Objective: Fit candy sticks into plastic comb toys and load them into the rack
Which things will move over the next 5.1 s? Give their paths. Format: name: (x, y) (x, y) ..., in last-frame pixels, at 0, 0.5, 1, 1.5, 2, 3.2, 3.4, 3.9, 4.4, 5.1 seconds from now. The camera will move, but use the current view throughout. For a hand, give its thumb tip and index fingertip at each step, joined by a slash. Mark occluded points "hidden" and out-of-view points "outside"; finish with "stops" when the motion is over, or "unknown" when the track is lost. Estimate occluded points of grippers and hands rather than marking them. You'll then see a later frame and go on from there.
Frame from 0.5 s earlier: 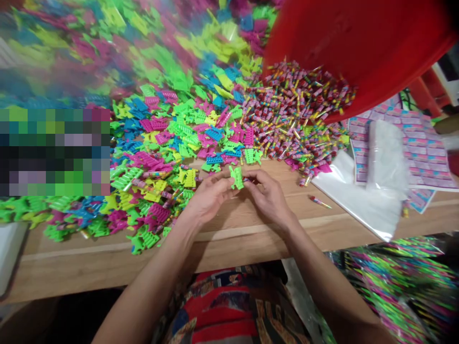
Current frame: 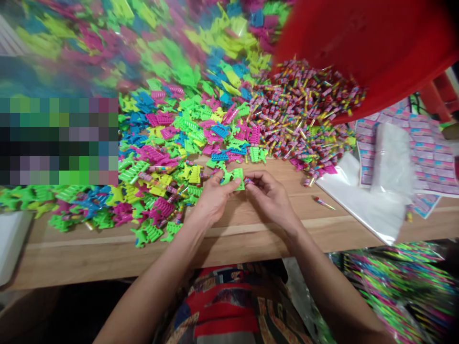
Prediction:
pink plastic comb toy: hidden hidden hidden hidden (212, 136) (233, 157) (233, 166) (232, 175) (235, 180) (232, 178)
pink wrapped candy stick: (247, 182) (250, 184) (242, 190) hidden hidden hidden hidden hidden hidden hidden
pink wrapped candy stick: hidden hidden hidden (298, 178) (283, 174) (252, 174) (246, 174) (246, 179) stops
left hand: (248, 179)/(237, 172) (248, 181)/(240, 176) (241, 187)/(232, 186) unknown
right hand: (247, 185)/(244, 176) (248, 188)/(248, 181) (245, 192)/(240, 191) (304, 181)/(295, 179) (282, 176)/(281, 176) (249, 178)/(245, 167) (245, 178)/(239, 167) (245, 181)/(237, 174) (247, 184)/(240, 177) (248, 183)/(242, 176)

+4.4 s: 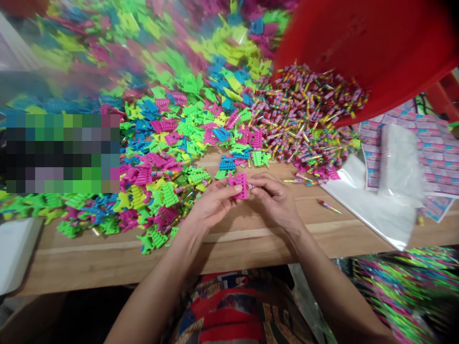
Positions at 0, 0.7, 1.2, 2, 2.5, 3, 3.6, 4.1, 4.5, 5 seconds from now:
pink plastic comb toy: (239, 185) (236, 184) (237, 187) (234, 188) (235, 191) (234, 192) (233, 191) (229, 191) (231, 195) (241, 201)
pink wrapped candy stick: (251, 187) (250, 185) (252, 190) (247, 191) (248, 193) (248, 192) (245, 195) (243, 195) (249, 195) (255, 193)
left hand: (247, 188)/(242, 183) (248, 186)/(239, 180) (250, 188)/(241, 186) (242, 187)/(237, 183) (245, 190)/(240, 185) (244, 190)/(240, 187) (245, 189)/(239, 188) (241, 190)/(235, 193) (240, 191)/(237, 189) (252, 200)/(249, 191)
right hand: (251, 189)/(244, 183) (252, 188)/(246, 181) (253, 192)/(245, 187) (249, 193)/(240, 190) (250, 195)/(241, 187) (250, 195)/(241, 188) (246, 195)/(239, 195) (247, 198)/(233, 192) (251, 197)/(242, 192) (256, 196)/(249, 187)

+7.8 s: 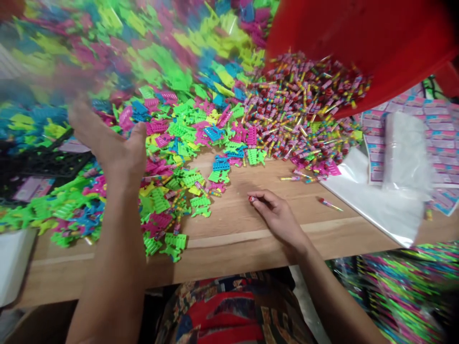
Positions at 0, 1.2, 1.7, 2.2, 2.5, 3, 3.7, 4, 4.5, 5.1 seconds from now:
blue plastic comb toy: (221, 164) (232, 188) (233, 205) (231, 207) (231, 211) (229, 216) (232, 217) stops
pink wrapped candy stick: (252, 199) (246, 190) (248, 192) (247, 194) (245, 197) (245, 201) (250, 203) stops
left hand: (148, 132)/(101, 99) (248, 196)/(230, 186) (246, 205)/(240, 199) (246, 209)/(244, 203) (246, 210)/(242, 204) (246, 209)/(239, 206) stops
right hand: (253, 201)/(247, 197) (243, 194)/(240, 186) (247, 197)/(243, 186) (247, 200)/(241, 190) (248, 201)/(239, 196) (248, 205)/(238, 202) (239, 243)/(239, 204) (240, 241)/(239, 206) (240, 240)/(236, 205) (239, 237)/(238, 209)

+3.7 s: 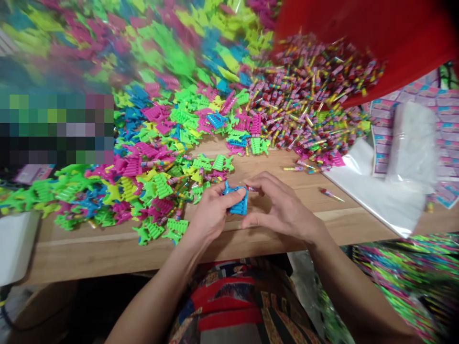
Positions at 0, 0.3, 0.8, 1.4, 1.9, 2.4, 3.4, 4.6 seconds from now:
blue plastic comb toy: (237, 199) (238, 200) (238, 200) (238, 198) (235, 199) (235, 199) (87, 149) (87, 149)
green plastic comb toy: (223, 163) (223, 163) (223, 163) (223, 163) (223, 163) (223, 163) (223, 163) (234, 168)
pink wrapped candy stick: hidden hidden hidden hidden hidden hidden (289, 170) (250, 175)
left hand: (253, 190)/(244, 192) (255, 191)/(245, 192) (253, 191)/(242, 191) (252, 190)/(243, 190) (250, 189)/(242, 190) (247, 188)/(240, 194) (196, 151)/(192, 147) (248, 170)/(234, 163)
right hand: (242, 226)/(242, 188) (242, 224)/(243, 191) (243, 224)/(240, 190) (241, 220)/(241, 193) (242, 220)/(239, 193) (238, 217)/(245, 199) (288, 172)/(287, 172) (250, 177)/(243, 171)

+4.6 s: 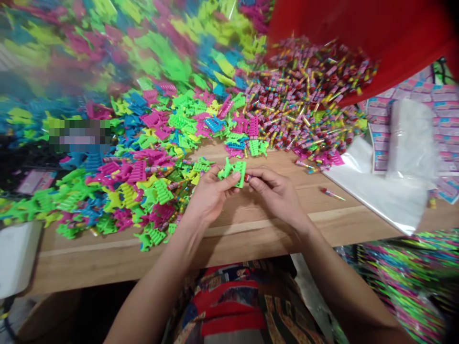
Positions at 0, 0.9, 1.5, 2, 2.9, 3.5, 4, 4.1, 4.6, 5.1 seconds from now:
green plastic comb toy: (233, 172) (231, 179) (230, 177) (232, 179) (232, 184) (226, 183) hidden hidden hidden hidden
green plastic comb toy: hidden hidden hidden hidden hidden hidden hidden hidden (237, 139) (246, 161)
pink wrapped candy stick: (249, 178) (246, 184) (247, 182) (244, 185) (249, 187) (246, 190) hidden hidden hidden hidden
pink wrapped candy stick: hidden hidden hidden hidden hidden hidden (297, 163) (293, 166) (285, 170) (260, 162)
left hand: (247, 173)/(233, 167) (243, 179)/(229, 179) (241, 176)/(228, 174) (236, 182)/(233, 180) (246, 184)/(230, 177) (235, 184)/(221, 180) (191, 144)/(176, 130) (216, 148)/(216, 139) (236, 148)/(233, 136) (253, 166)/(249, 164)
right hand: (250, 180)/(242, 174) (247, 185)/(244, 188) (247, 185)/(243, 184) (246, 189)/(236, 190) (248, 190)/(245, 183) (244, 197)/(239, 193) (298, 165)/(294, 166) (292, 167)/(288, 169) (286, 171)/(280, 173) (259, 166)/(254, 162)

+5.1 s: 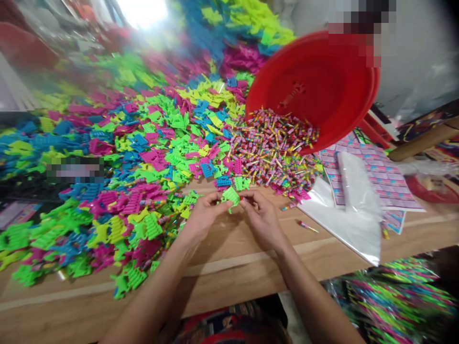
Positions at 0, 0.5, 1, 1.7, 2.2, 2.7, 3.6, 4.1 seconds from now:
green plastic comb toy: (230, 197) (219, 202) (218, 207) (221, 211) (221, 216) (217, 216) (224, 217) (218, 222)
pink wrapped candy stick: (242, 198) (233, 206) (233, 209) (235, 212) (235, 219) (230, 220) (232, 220) (231, 224)
left hand: (236, 202)/(233, 199) (229, 205)/(220, 197) (228, 208)/(217, 200) (233, 212)/(220, 204) (236, 220)/(225, 211) (225, 218)/(217, 213) (228, 223)/(228, 219) (224, 222)/(218, 217)
right hand: (241, 201)/(238, 197) (232, 209)/(229, 205) (230, 212)/(227, 207) (236, 214)/(228, 208) (233, 219)/(233, 222) (231, 218)/(228, 222) (232, 220)/(225, 220) (231, 227)/(227, 223)

